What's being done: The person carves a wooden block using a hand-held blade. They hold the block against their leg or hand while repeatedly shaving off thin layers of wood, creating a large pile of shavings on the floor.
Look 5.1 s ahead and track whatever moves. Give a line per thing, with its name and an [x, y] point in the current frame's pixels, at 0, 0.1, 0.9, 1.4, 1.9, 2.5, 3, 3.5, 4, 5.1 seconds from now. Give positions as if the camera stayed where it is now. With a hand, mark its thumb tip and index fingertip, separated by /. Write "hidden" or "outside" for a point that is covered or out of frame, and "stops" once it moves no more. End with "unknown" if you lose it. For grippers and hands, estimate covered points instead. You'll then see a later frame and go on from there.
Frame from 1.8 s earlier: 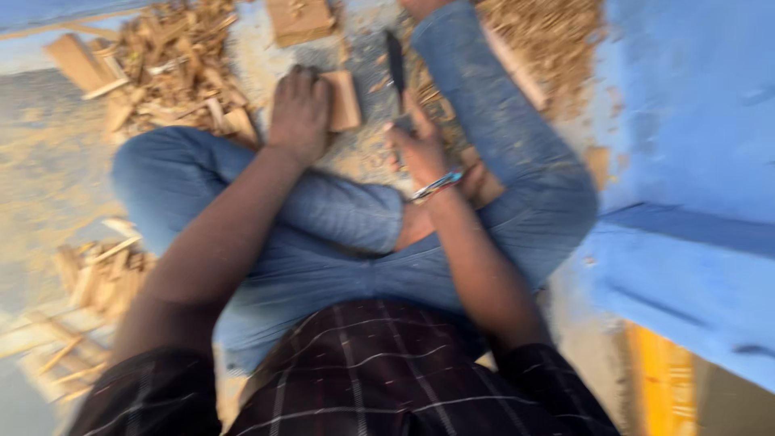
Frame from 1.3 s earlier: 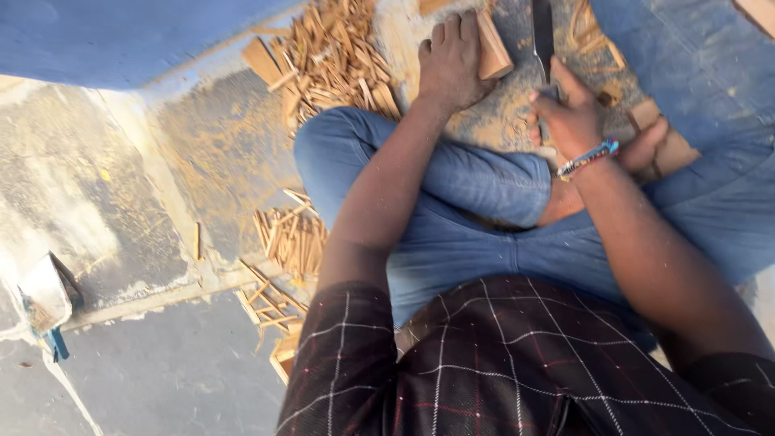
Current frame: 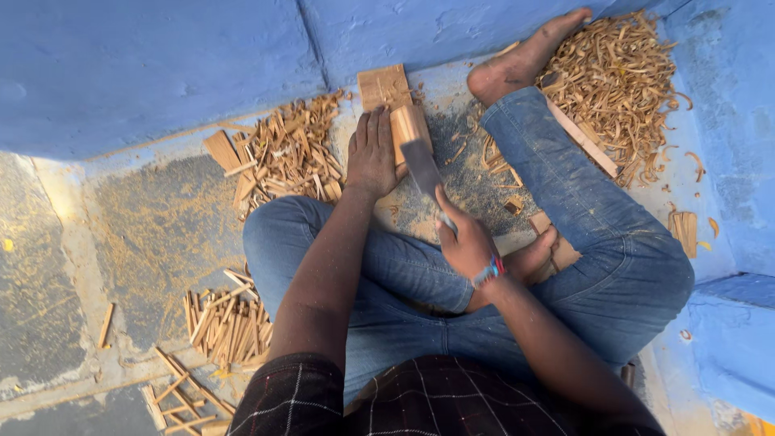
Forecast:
wide flat chisel: [431, 188] [429, 173] [430, 173] [436, 200] [437, 190] [430, 196] [423, 172] [427, 177] [431, 170] [485, 144]
small rounded wooden block: [407, 131] [407, 124] [404, 131] [408, 138] [401, 141] [404, 142] [399, 143] [405, 143] [409, 141] [428, 131]
left hand: [415, 159]/[384, 111] [414, 162]/[384, 112] [418, 163]/[382, 109] [414, 165]/[389, 113] [404, 168]/[382, 116] [406, 176]/[384, 110] [404, 176]/[383, 110] [408, 177]/[388, 110] [412, 174]/[392, 110] [428, 158]/[392, 92]
right hand: [437, 219]/[440, 180] [437, 215]/[439, 178] [432, 214]/[430, 175] [443, 237]/[443, 199] [444, 224]/[445, 190] [434, 216]/[430, 184] [427, 207]/[428, 175] [431, 209]/[431, 177] [430, 199]/[427, 166] [474, 173]/[484, 144]

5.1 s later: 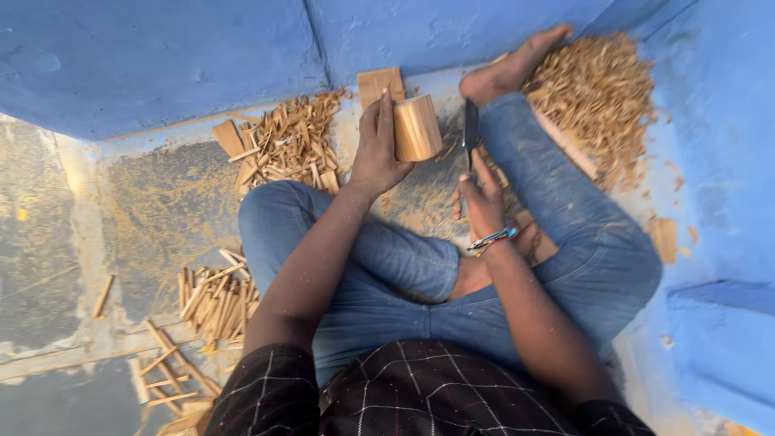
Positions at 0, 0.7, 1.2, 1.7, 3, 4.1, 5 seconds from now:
wide flat chisel: [470, 145] [462, 117] [463, 122] [447, 111] [455, 157] [420, 178] [455, 160]
small rounded wooden block: [415, 128] [440, 136] [440, 139] [435, 149] [400, 124] [400, 113] [386, 131]
left hand: [415, 155]/[382, 86] [435, 161]/[444, 137] [434, 164]/[444, 132] [434, 188]/[428, 113] [401, 157]/[377, 101] [403, 137]/[388, 134] [391, 130]/[371, 111]
right hand: [458, 173]/[469, 146] [432, 181]/[440, 166] [432, 181]/[443, 165] [438, 179]/[440, 175] [449, 188]/[444, 168] [423, 201]/[435, 168] [450, 190]/[463, 155]

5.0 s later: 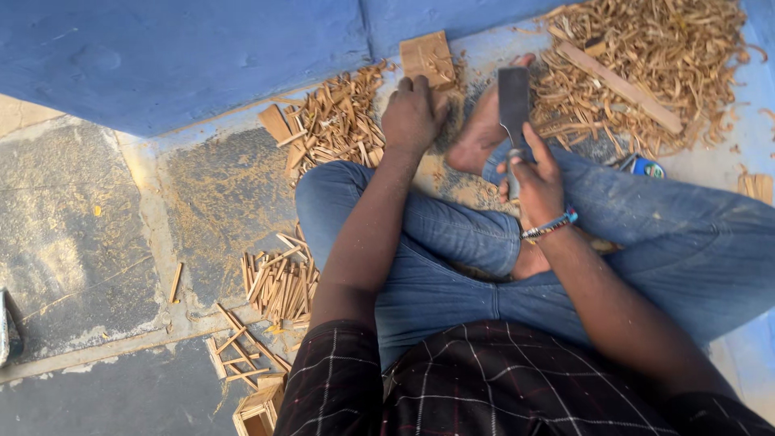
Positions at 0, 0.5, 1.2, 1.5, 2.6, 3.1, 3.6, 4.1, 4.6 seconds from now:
wide flat chisel: [515, 131] [491, 137] [471, 153] [509, 130] [481, 136] [476, 135] [450, 111] [444, 119] [445, 112]
small rounded wooden block: [438, 107] [433, 100] [445, 89] [443, 110] [437, 79] [440, 88] stops
left hand: [443, 105]/[421, 87] [411, 81]/[409, 83] [455, 120]/[451, 128] [424, 108]/[450, 77] [453, 84]/[414, 64] [430, 81]/[411, 78] [496, 132]/[488, 137] [485, 134]/[478, 142] [491, 130]/[488, 135]
right hand: [510, 163]/[523, 125] [493, 173]/[500, 139] [475, 183]/[479, 152] [503, 160]/[515, 128] [477, 167]/[488, 134] [476, 172]/[486, 136] [468, 181]/[466, 182] [468, 193]/[465, 194] [462, 182]/[462, 187]

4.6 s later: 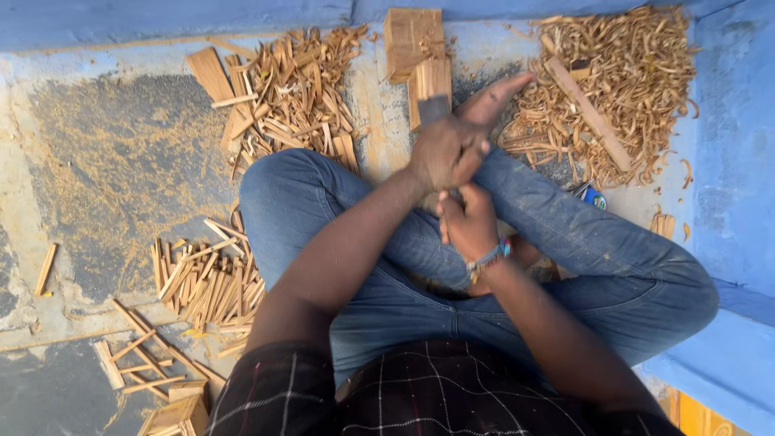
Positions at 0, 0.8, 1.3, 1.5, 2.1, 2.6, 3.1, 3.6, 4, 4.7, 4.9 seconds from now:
wide flat chisel: [436, 115] [439, 81] [442, 93] [447, 124] [445, 104] [435, 110] [439, 94] [439, 81] [444, 104] [454, 91] [445, 99]
left hand: [485, 150]/[476, 151] [490, 120]/[479, 123] [490, 141]/[477, 144] [495, 137]/[488, 139] [485, 143]/[467, 154] [487, 130]/[471, 141] [493, 142]/[487, 133] [488, 123]/[475, 132] [491, 137]/[486, 137] [491, 113]/[483, 103] [489, 109]/[479, 114]
right hand: [439, 194]/[438, 199] [450, 168]/[446, 172] [449, 184]/[445, 181] [449, 189]/[447, 198] [452, 196]/[442, 185] [449, 182]/[442, 186] [456, 171]/[450, 174] [453, 166]/[449, 174] [457, 178]/[454, 185] [458, 166]/[453, 168] [454, 165]/[450, 171]

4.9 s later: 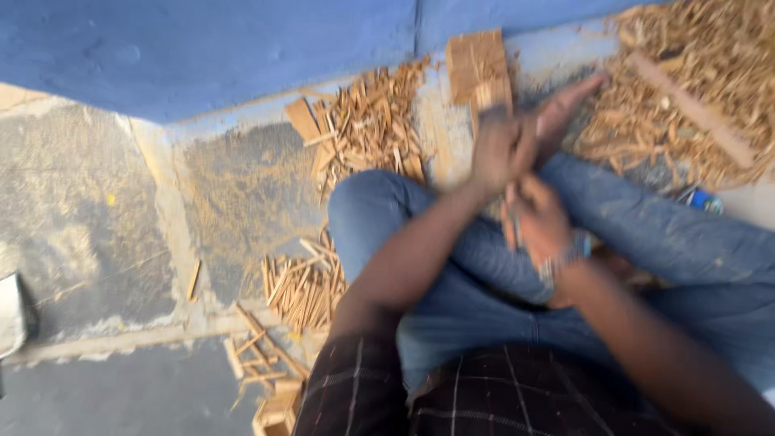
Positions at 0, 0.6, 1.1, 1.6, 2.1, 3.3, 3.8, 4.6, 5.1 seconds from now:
wide flat chisel: [494, 119] [499, 109] [505, 68] [509, 113] [505, 128] [505, 171] [505, 159] [505, 168] [517, 146]
left hand: [544, 123]/[536, 129] [561, 125]/[552, 130] [558, 101]/[547, 117] [567, 130]/[551, 139] [547, 146]/[553, 131] [496, 154]/[489, 116] [502, 152]/[490, 112] [491, 134]/[482, 96] [506, 139]/[495, 102]
right hand: [506, 185]/[502, 191] [512, 175]/[509, 180] [521, 160]/[521, 165] [525, 188]/[522, 190] [520, 193]/[512, 185] [503, 206]/[508, 170] [504, 197]/[509, 165] [496, 183]/[500, 150] [513, 189]/[513, 154]

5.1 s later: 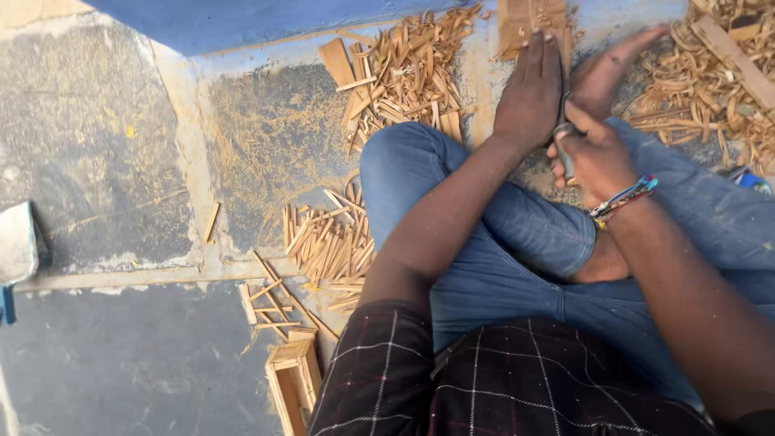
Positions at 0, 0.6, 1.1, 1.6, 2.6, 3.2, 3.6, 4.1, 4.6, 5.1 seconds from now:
wide flat chisel: [564, 103] [553, 154] [537, 87] [543, 68] [538, 93] [539, 56] [535, 44] [543, 53] [538, 87] [545, 79]
left hand: [551, 96]/[546, 54] [545, 116]/[538, 73] [544, 140]/[544, 88] [540, 139]/[556, 73] [544, 130]/[551, 82] [538, 134]/[547, 89] [536, 115]/[547, 66] [534, 121]/[551, 67] [544, 118]/[555, 71] [546, 113]/[557, 74]
right hand: [557, 148]/[560, 111] [553, 174]/[556, 136] [549, 146]/[548, 113] [551, 132]/[546, 105] [553, 150]/[549, 124] [554, 151]/[549, 123] [557, 125]/[548, 111] [555, 124]/[548, 101] [555, 144]/[550, 115] [558, 148]/[554, 125]

